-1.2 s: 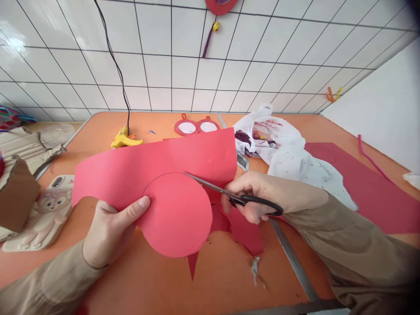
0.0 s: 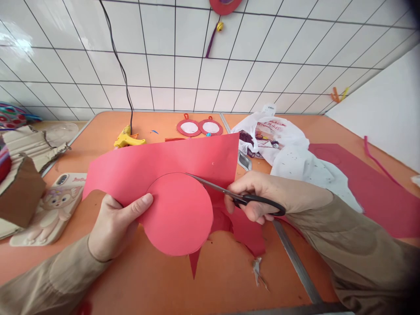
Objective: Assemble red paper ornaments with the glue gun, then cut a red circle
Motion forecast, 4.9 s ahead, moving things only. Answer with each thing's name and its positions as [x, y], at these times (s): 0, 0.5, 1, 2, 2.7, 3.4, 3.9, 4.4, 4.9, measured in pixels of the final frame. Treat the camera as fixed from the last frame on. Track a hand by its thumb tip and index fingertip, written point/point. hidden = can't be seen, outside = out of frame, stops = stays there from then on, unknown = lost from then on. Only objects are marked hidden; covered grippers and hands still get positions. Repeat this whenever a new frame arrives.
red paper sheet with circle outline: [172, 188] [174, 191] [175, 193] [174, 194] [174, 195] [172, 192] [169, 180] [173, 162] [176, 159]
black-handled scissors: [236, 197] [238, 200] [237, 200] [236, 199] [238, 200] [238, 197] [264, 196] [298, 183] [267, 175]
left hand: [154, 188]/[148, 171] [157, 190]/[150, 171] [158, 193]/[154, 178] [158, 192]/[151, 174] [159, 193]/[156, 180] [159, 189]/[158, 183] [156, 181]/[155, 171] [158, 164]/[153, 148] [164, 157]/[161, 155]
right hand: [242, 224]/[235, 216] [245, 229]/[234, 218] [242, 228]/[234, 218] [242, 226]/[237, 219] [240, 225]/[239, 220] [240, 225]/[237, 217] [296, 241]/[256, 217] [402, 244]/[259, 199] [293, 202]/[254, 189]

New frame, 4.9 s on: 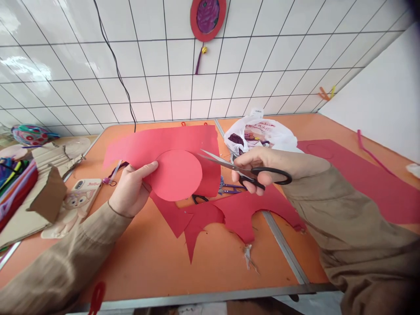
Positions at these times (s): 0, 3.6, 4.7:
black-handled scissors: [241, 169] [232, 171] [236, 178]
left hand: [161, 159]/[158, 158] [159, 150]/[158, 144] [164, 157]/[162, 152]
right hand: [254, 185]/[237, 182] [228, 190]/[239, 183] [237, 198]/[246, 186]

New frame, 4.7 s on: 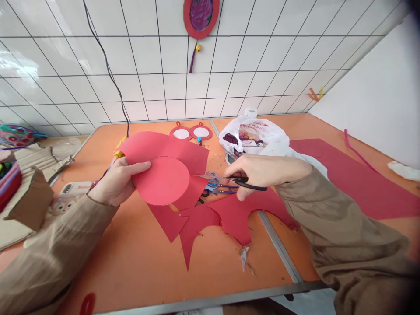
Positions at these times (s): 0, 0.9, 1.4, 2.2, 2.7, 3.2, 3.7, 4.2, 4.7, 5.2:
red paper sheet with circle outline: [163, 166] [173, 184] [180, 194] [178, 197] [177, 199] [177, 199] [178, 200] stops
black-handled scissors: [231, 179] [218, 184] [217, 189] [214, 192] [214, 193] [214, 193] stops
left hand: [157, 158]/[156, 153] [165, 181]/[165, 173] [172, 189]/[173, 183] [170, 191]/[169, 184] [170, 192]/[169, 188] [170, 193]/[170, 187] [171, 194]/[170, 189] stops
right hand: [232, 198]/[241, 186] [236, 200]/[216, 201] [234, 203]/[217, 204] [233, 213]/[225, 208] [230, 215]/[224, 208] [230, 215]/[225, 208] [231, 214]/[228, 208] [232, 215]/[221, 211] stops

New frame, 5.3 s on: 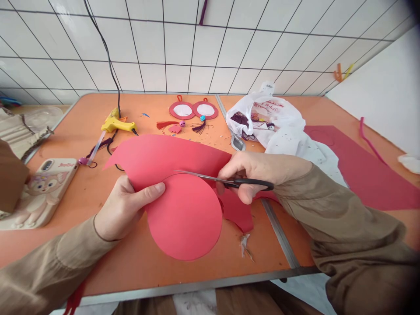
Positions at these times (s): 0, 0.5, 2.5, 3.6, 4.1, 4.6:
red paper sheet with circle outline: [178, 188] [180, 188] [175, 178] [175, 180] [177, 184] [180, 183]
left hand: [170, 182]/[170, 172] [171, 182]/[169, 173] [168, 183]/[172, 180] [169, 181]/[168, 183] [174, 186]/[171, 186] [176, 187]/[174, 187]
right hand: [244, 209]/[227, 199] [244, 206]/[229, 198] [231, 200]/[227, 192] [245, 209]/[223, 198] [247, 208]/[223, 200] [241, 205]/[220, 200]

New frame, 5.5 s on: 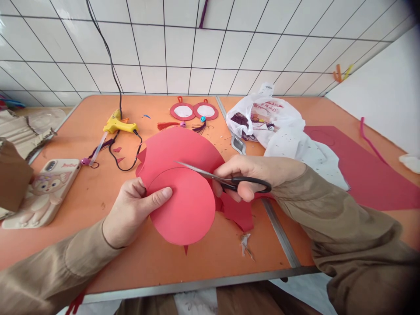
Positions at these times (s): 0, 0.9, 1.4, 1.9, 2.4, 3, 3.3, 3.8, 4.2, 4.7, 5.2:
right hand: [248, 201]/[224, 197] [245, 200]/[228, 196] [246, 200]/[228, 196] [245, 202]/[229, 196] [249, 202]/[231, 196] [248, 202]/[232, 197] [246, 202]/[233, 197] [244, 203]/[233, 197] [247, 203]/[231, 197] [244, 216]/[227, 201] [245, 219]/[227, 202]

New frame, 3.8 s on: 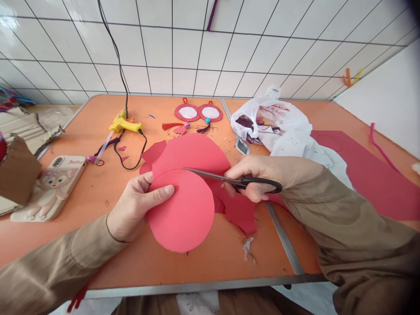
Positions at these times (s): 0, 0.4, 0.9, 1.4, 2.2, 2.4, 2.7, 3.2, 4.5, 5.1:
black-handled scissors: [233, 181] [232, 181] [229, 188] stops
right hand: [250, 205]/[237, 199] [253, 205]/[236, 199] [250, 219]/[232, 203] [251, 221]/[231, 203] [244, 222]/[241, 197] [244, 220]/[242, 198] [241, 216]/[240, 199] [241, 218]/[241, 198] [244, 217]/[242, 198] [246, 218]/[236, 202]

